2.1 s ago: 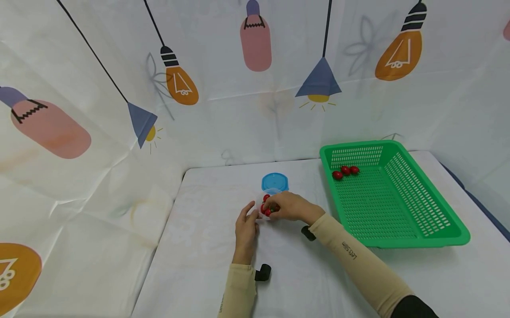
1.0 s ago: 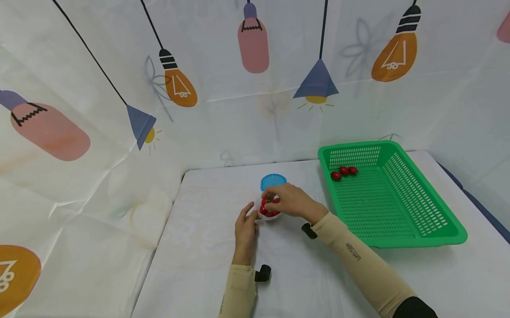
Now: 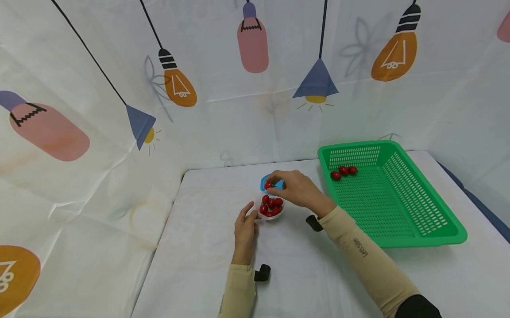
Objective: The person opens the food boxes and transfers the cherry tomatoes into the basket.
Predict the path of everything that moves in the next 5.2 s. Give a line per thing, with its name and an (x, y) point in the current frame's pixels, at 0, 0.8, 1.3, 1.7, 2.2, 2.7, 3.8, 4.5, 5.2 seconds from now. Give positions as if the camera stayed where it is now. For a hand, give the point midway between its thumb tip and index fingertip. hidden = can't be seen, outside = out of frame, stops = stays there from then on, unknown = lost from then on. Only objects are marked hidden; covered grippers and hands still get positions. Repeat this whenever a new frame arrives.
small red cherry tomato: (268, 185) (281, 172) (297, 165) (309, 151) (328, 143) (346, 143) (363, 163) (364, 167) (363, 168)
right hand: (268, 190) (281, 174) (297, 168) (309, 153) (329, 145) (348, 145) (366, 164) (368, 168) (368, 168)

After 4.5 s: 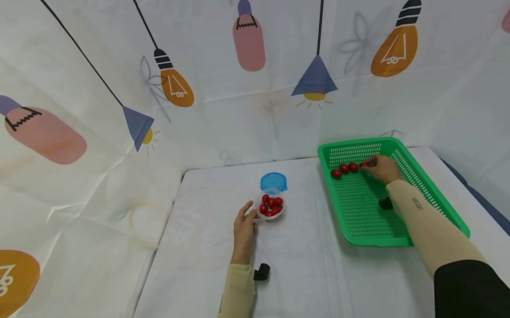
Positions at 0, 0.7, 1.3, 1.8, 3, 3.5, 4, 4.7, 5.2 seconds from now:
right hand: (369, 166) (368, 166) (359, 153) (339, 146) (301, 158) (284, 171) (275, 190) (273, 207) (273, 213)

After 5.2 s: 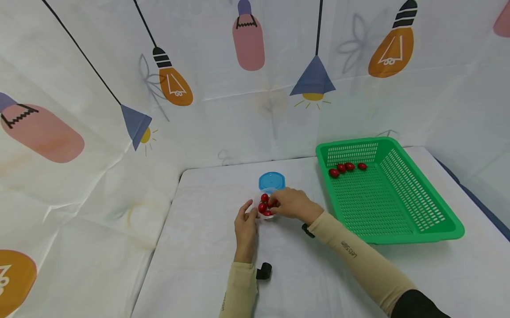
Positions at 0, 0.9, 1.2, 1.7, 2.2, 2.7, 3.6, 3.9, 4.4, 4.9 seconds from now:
red cherry tomato: (272, 208) (270, 208) (269, 208) (269, 206) (268, 203) (265, 199) (268, 181) (272, 174) (285, 159) (310, 145)
right hand: (272, 212) (268, 216) (268, 217) (267, 216) (265, 210) (264, 203) (266, 183) (271, 177) (286, 160) (312, 146)

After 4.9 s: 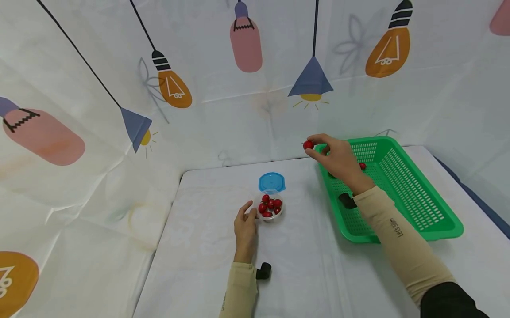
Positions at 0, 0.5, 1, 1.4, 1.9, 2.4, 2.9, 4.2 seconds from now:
red cherry tomato: (308, 145) (328, 140) (344, 140) (349, 148) (357, 159) (358, 163) (360, 167) hidden
right hand: (309, 146) (330, 141) (346, 140) (352, 148) (359, 159) (361, 164) (364, 167) (356, 159)

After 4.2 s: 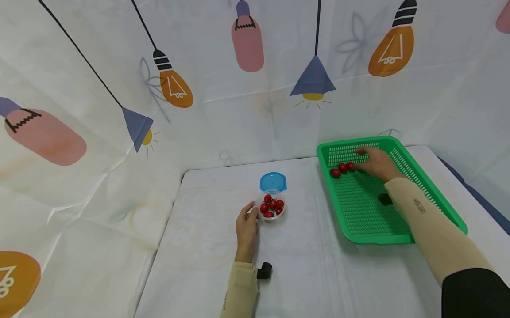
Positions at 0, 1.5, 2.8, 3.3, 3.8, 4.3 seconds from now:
right hand: (358, 159) (306, 163) (275, 200) (274, 204) (276, 209) (275, 212)

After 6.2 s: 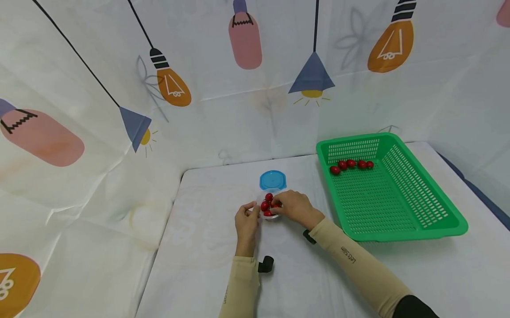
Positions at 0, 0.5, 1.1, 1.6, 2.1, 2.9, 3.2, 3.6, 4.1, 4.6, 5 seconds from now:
red cherry tomato: (277, 204) (277, 203) (274, 199) (271, 196) (275, 182) (303, 148) (311, 148) (324, 146) (336, 152) (342, 163) (337, 168)
right hand: (273, 213) (272, 210) (270, 205) (266, 200) (270, 186) (298, 151) (307, 149) (322, 147) (333, 155) (334, 165) (332, 171)

